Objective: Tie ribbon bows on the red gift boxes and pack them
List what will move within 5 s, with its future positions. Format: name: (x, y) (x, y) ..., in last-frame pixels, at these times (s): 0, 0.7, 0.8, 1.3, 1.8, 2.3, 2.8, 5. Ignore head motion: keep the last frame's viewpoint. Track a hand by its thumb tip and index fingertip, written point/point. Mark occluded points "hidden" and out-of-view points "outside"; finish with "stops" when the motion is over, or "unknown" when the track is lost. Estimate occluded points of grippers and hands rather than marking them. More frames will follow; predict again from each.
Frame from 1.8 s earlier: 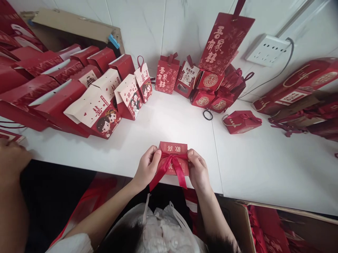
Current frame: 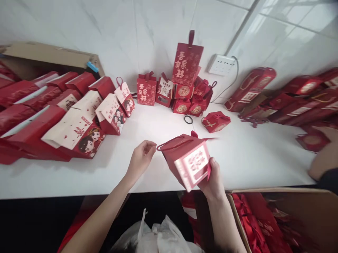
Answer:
red gift box with gold characters and ribbon bow: (187, 161) (215, 165) (217, 167) (233, 179) (229, 177) (253, 198) outside hidden
red gift box with gold rope handles: (216, 122) (216, 122) (216, 122) (216, 122) (216, 122) (216, 122) (216, 122) (191, 127)
left hand: (156, 146)/(156, 146) (172, 151)/(173, 154) (184, 152)/(185, 151) (217, 173)/(218, 174) (209, 180)/(216, 184) (185, 158)/(182, 160) (186, 163)/(182, 164) (178, 161)/(181, 160)
right hand: (210, 156)/(192, 150) (207, 181)/(236, 162) (208, 182)/(240, 164) (216, 191)/(257, 175) (215, 192)/(258, 176) (296, 212)/(267, 197) outside (188, 126)/(202, 116)

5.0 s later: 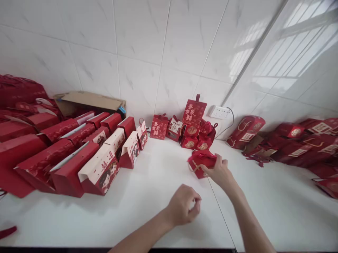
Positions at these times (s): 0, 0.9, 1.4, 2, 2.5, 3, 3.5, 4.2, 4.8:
red gift box with gold rope handles: (201, 164) (158, 199) (157, 198) (164, 194) (167, 194) (168, 194) (167, 197) stops
left hand: (197, 205)/(200, 204) (139, 170)/(142, 168) (143, 198)/(136, 187) (157, 179)/(161, 182) (165, 189)/(166, 192) (165, 191)/(163, 194) (166, 191)/(164, 194) (166, 192)/(163, 195) (156, 188)/(150, 200)
right hand: (201, 164)/(213, 154) (184, 192)/(188, 205) (177, 193)/(175, 194) (151, 209)/(147, 196) (153, 215)/(146, 217) (160, 229)/(154, 238) (180, 182)/(177, 183) (186, 219)/(189, 221) (169, 184)/(174, 192)

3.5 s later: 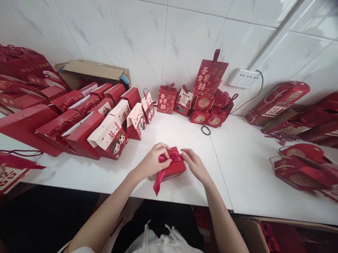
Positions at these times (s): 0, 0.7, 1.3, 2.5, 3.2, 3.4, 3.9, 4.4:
red gift box with gold rope handles: (170, 164) (169, 164) (168, 165) (172, 165) (245, 174) (277, 196) outside outside
left hand: (170, 160)/(168, 162) (170, 160)/(167, 162) (160, 156)/(155, 165) (162, 157)/(161, 160) (188, 170)/(190, 167) (206, 194)/(210, 188) (206, 199)/(213, 193) (206, 200)/(213, 193)
right hand: (185, 152)/(181, 154) (187, 183)/(190, 184) (173, 154)/(178, 161) (175, 185)/(181, 150) (267, 181)/(250, 171) (313, 210)/(278, 195) outside outside

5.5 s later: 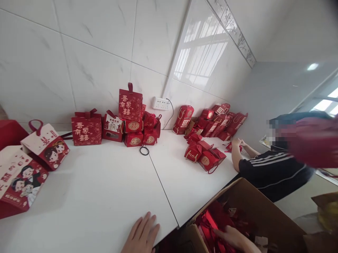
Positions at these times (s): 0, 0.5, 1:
right hand: (214, 228)/(219, 235) outside/(106, 246) unknown

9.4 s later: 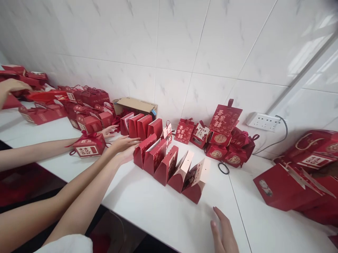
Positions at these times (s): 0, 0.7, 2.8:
row of five red and cream gift boxes: (166, 166) (243, 196) (317, 228)
row of four red and pink gift boxes: (140, 126) (140, 126) (147, 150)
left hand: (138, 138)/(137, 138) (203, 192)/(203, 173) (125, 123)/(125, 129)
right hand: (215, 220)/(213, 209) (262, 233)/(279, 234) unknown

